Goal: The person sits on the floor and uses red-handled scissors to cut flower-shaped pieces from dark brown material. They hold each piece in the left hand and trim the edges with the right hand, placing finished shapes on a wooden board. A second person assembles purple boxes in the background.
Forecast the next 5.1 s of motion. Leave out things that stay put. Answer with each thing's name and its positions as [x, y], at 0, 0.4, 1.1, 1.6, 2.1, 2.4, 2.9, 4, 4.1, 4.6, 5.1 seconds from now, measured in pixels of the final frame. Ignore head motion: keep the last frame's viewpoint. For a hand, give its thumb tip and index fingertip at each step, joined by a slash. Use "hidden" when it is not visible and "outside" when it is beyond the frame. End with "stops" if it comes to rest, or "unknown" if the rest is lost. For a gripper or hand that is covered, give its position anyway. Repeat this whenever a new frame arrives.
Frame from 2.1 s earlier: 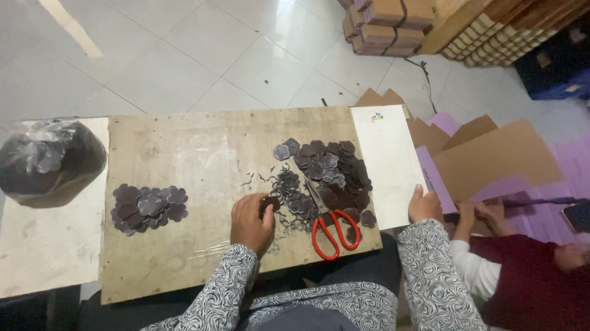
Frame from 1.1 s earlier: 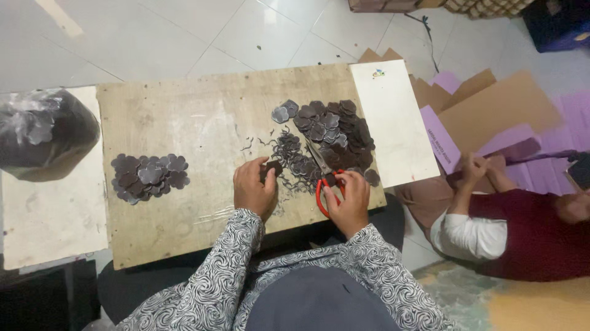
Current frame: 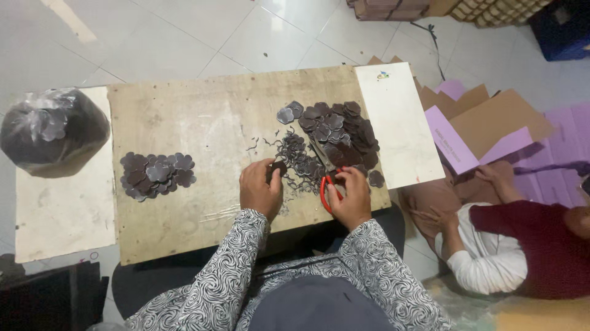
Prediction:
red-handled scissors: [331, 171] [332, 171] [351, 175] [325, 198] [306, 218] [308, 217] [307, 216] stops
dark brown flower piece: [277, 169] [271, 165] [298, 179] [276, 171] [285, 177] [289, 178] [289, 178] [278, 183] stops
left hand: [276, 172]/[271, 161] [269, 169]/[262, 157] [289, 187]/[287, 178] [275, 183]/[271, 173] [283, 185]/[279, 179] [289, 187]/[282, 183] [288, 187]/[281, 186] [278, 188]/[266, 170] [278, 189]/[266, 170] [282, 192]/[265, 168] [279, 188]/[269, 176]
right hand: [331, 186]/[339, 176] [332, 184]/[343, 169] [324, 192]/[326, 187] [306, 222]/[303, 199] [304, 243]/[289, 222] [307, 236]/[291, 225] [311, 230]/[296, 233] [304, 231]/[302, 238] [303, 230]/[302, 239] [304, 236]/[301, 237] [301, 230]/[299, 236]

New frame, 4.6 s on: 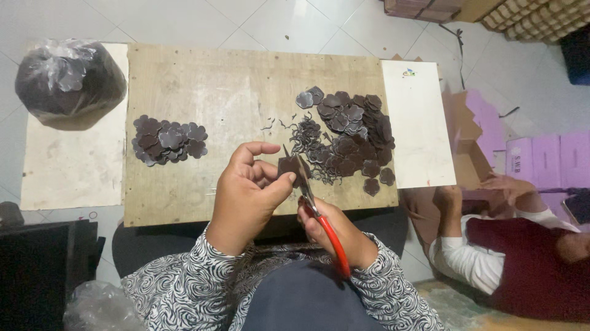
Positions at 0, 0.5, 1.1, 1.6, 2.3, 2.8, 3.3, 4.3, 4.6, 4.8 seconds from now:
dark brown flower piece: [290, 169] [290, 169] [296, 177] [304, 182] [305, 181] [303, 178] [302, 177] [295, 176] [293, 175] [289, 174]
left hand: [292, 176]/[278, 150] [289, 173]/[280, 159] [296, 181]/[294, 180] [303, 186]/[303, 189] [304, 184]/[302, 187] [303, 181]/[301, 186] [304, 179]/[302, 184] [293, 176]/[295, 178] [290, 174]/[292, 176] [288, 173]/[290, 173]
right hand: [309, 223]/[303, 224] [305, 217]/[302, 223] [321, 223]/[301, 228] [325, 224]/[294, 223] [320, 218]/[302, 227] [314, 217]/[301, 221] [313, 210]/[302, 222] [311, 212]/[303, 224] stops

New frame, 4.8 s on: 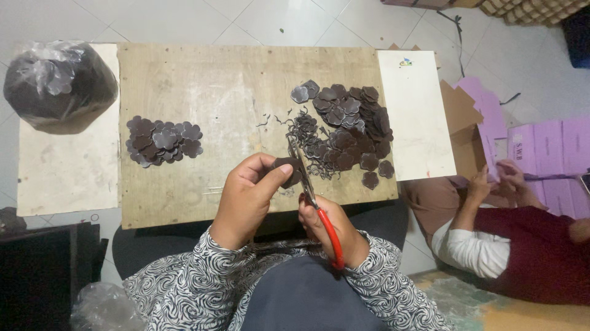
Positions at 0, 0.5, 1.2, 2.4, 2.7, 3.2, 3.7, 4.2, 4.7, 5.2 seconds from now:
dark brown flower piece: [287, 171] [284, 168] [288, 168] [289, 159] [291, 161] [293, 162] [289, 161] [287, 158] [284, 158] [286, 163]
left hand: [285, 170]/[288, 170] [283, 166]/[285, 166] [288, 166]/[289, 169] [293, 167]/[299, 163] [293, 167]/[298, 167] [296, 170]/[302, 170] [290, 168]/[298, 169] [287, 165]/[293, 174] [285, 166]/[291, 171] [290, 171]/[292, 178]

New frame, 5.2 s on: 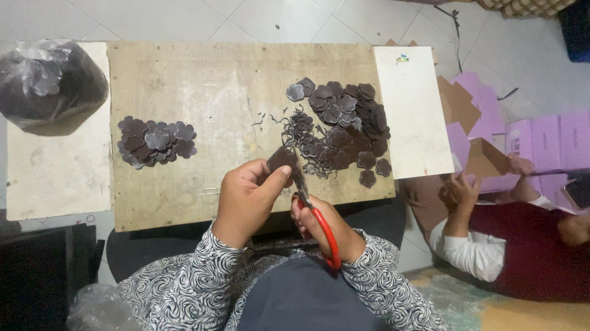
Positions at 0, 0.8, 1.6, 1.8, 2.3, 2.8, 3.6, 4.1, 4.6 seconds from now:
right hand: [304, 211]/[298, 221] [305, 213]/[298, 220] [306, 213]/[300, 219] [306, 212]/[302, 220] [305, 213]/[303, 224] [303, 212]/[297, 218] [304, 216]/[291, 219] [307, 216]/[292, 218] [310, 217]/[285, 207]

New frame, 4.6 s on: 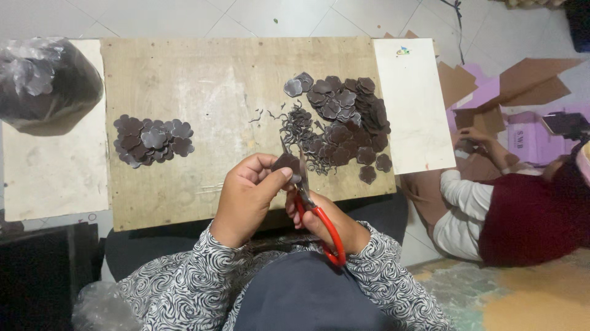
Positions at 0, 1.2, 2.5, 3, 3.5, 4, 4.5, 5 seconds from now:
left hand: [285, 172]/[288, 168] [286, 176]/[288, 171] [284, 180]/[286, 176] [289, 180]/[292, 182] [287, 178]/[290, 178] [289, 177]/[287, 179] [284, 172]/[287, 169] [279, 168]/[283, 164]
right hand: [309, 215]/[285, 205] [309, 221]/[299, 217] [309, 223]/[299, 220] [315, 220]/[293, 219] [310, 215]/[290, 213] [302, 208]/[294, 214] [301, 202]/[296, 214] [301, 200]/[299, 212]

